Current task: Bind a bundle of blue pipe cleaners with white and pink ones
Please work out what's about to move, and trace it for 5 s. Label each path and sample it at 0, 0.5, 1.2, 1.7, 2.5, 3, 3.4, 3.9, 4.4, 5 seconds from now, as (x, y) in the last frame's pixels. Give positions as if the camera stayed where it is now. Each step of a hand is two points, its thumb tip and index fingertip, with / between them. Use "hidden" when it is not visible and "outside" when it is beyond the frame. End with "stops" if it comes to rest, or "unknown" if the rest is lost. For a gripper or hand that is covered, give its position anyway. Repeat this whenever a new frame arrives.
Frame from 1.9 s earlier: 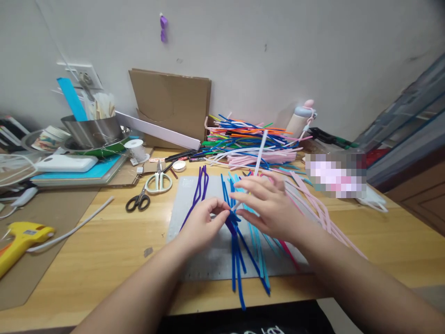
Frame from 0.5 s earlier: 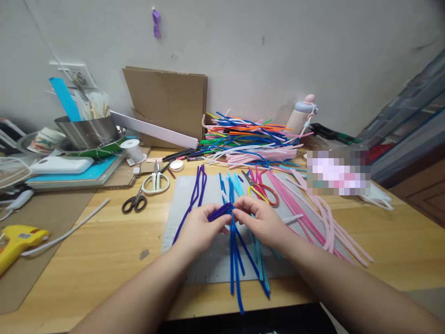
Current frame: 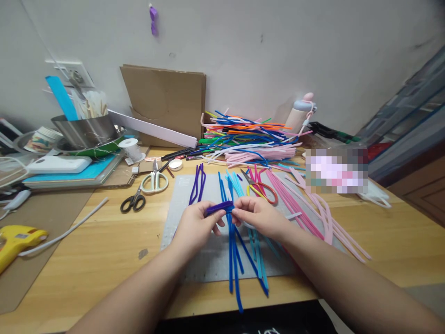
purple and blue pipe cleaner bundle on a white stem: (220, 209) (221, 207) (225, 202) (227, 205) (228, 206) (228, 202) (225, 197) (223, 207) (226, 203) (227, 207)
left hand: (226, 211)/(224, 216) (227, 207)/(226, 213) (220, 202)/(218, 206) (222, 202)/(219, 206) (214, 195)/(221, 203) (225, 206)/(220, 213) (222, 202)/(219, 210) (229, 212)/(225, 213) (222, 211)/(223, 209) (218, 216)/(221, 217)
right hand: (232, 211)/(236, 215) (232, 208)/(238, 215) (235, 202)/(238, 213) (234, 205)/(240, 212) (239, 199)/(244, 207) (239, 198)/(244, 205) (237, 200)/(238, 211) (232, 207)/(234, 218) (233, 203)/(232, 214) (228, 210)/(230, 221)

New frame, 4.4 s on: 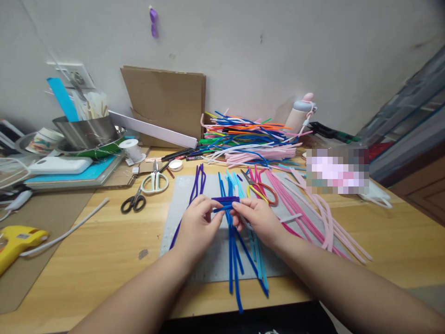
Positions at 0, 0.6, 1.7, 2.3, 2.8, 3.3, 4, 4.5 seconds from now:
purple and blue pipe cleaner bundle on a white stem: (225, 203) (227, 207) (228, 200) (226, 208) (226, 218) (221, 208) (200, 200) (199, 201)
bunch of long blue pipe cleaners: (234, 242) (234, 242) (234, 242) (234, 242) (234, 242) (234, 242) (233, 235) (217, 221)
left hand: (221, 211)/(223, 209) (218, 216)/(221, 217) (215, 207)/(216, 207) (223, 208)/(219, 211) (235, 227)/(234, 230) (227, 213)/(227, 205) (195, 187)/(195, 184) (198, 188)/(196, 185)
right hand: (232, 203)/(232, 214) (228, 210)/(230, 221) (234, 203)/(236, 215) (232, 204)/(237, 209) (229, 214)/(230, 221) (236, 209)/(231, 209) (236, 238)/(227, 204) (210, 230)/(215, 204)

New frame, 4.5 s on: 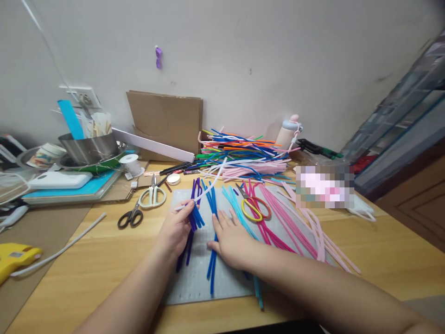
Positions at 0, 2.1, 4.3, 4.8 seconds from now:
purple and blue pipe cleaner bundle on a white stem: (196, 216) (205, 219) (212, 224) (209, 222)
light blue pipe cleaner: hidden (280, 144) (256, 255) (256, 255)
left hand: (196, 204)/(194, 201) (204, 210)/(201, 207) (209, 216)/(209, 209) (207, 213)/(205, 209)
right hand: (207, 246)/(212, 218) (287, 166)/(287, 144) unknown

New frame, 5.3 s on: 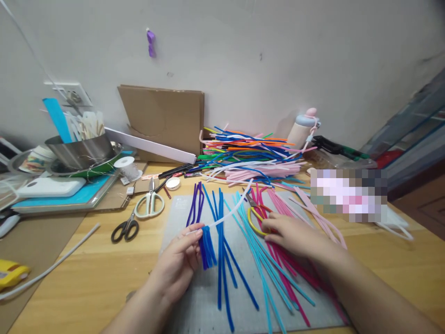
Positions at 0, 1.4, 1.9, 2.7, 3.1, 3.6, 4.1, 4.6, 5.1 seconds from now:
purple and blue pipe cleaner bundle on a white stem: (207, 246) (203, 236) (203, 236) (194, 224) (204, 235) (210, 241) (210, 240) (208, 250) (211, 251)
light blue pipe cleaner: hidden hidden hidden hidden (261, 256) (269, 256) (274, 252) (281, 260) (285, 266)
left hand: (203, 233)/(202, 226) (196, 226)/(196, 218) (197, 227)/(197, 219) (186, 221)/(185, 211) (198, 228)/(197, 216) (203, 232)/(204, 221) (205, 232)/(204, 220) (208, 235)/(206, 228) (219, 241)/(205, 219)

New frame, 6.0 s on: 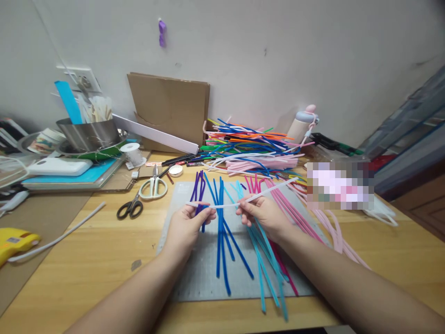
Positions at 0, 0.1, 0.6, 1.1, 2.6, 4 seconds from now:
purple and blue pipe cleaner bundle on a white stem: (204, 215) (204, 215) (204, 216) (204, 217) (222, 234) (220, 232)
light blue pipe cleaner: (272, 252) (269, 252) (271, 250) (245, 246) (243, 255) (243, 255)
left hand: (214, 208)/(209, 205) (212, 208)/(209, 206) (215, 212)/(212, 210) (214, 209)/(211, 210) (232, 236)/(226, 242) (231, 234)/(230, 232)
right hand: (240, 203)/(239, 206) (240, 202)/(241, 210) (242, 199)/(243, 210) (245, 207)/(245, 208) (235, 233)/(238, 240) (234, 233)/(236, 240)

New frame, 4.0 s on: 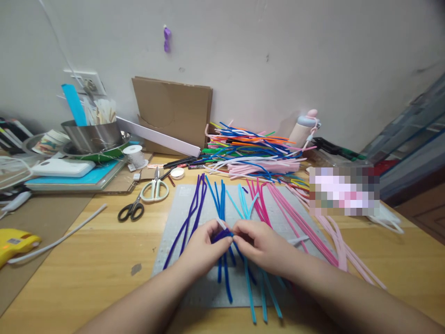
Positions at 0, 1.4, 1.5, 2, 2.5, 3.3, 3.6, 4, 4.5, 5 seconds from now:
purple and blue pipe cleaner bundle on a white stem: (222, 237) (229, 233) (229, 234) (230, 238) (230, 238) (202, 216) (203, 216) (207, 222) stops
light blue pipe cleaner: (246, 264) (246, 264) (246, 264) (246, 264) (246, 264) (246, 264) (246, 264) (246, 272) (240, 262) (247, 222)
left hand: (233, 239)/(232, 237) (238, 244)/(243, 245) (239, 245)/(243, 249) (241, 243)/(243, 250) (244, 252)/(243, 259) (205, 206)/(205, 207) (201, 204)/(200, 204) (210, 208)/(209, 209) (214, 211)/(213, 211) (214, 213)/(212, 209)
right hand: (236, 238)/(238, 245) (242, 226)/(238, 227) (242, 226)/(237, 227) (236, 232)/(239, 242) (238, 227)/(241, 237) (264, 222)/(260, 214) (246, 244)/(241, 244) (245, 272)/(243, 273) (243, 263)/(242, 269) (256, 230)/(247, 220)

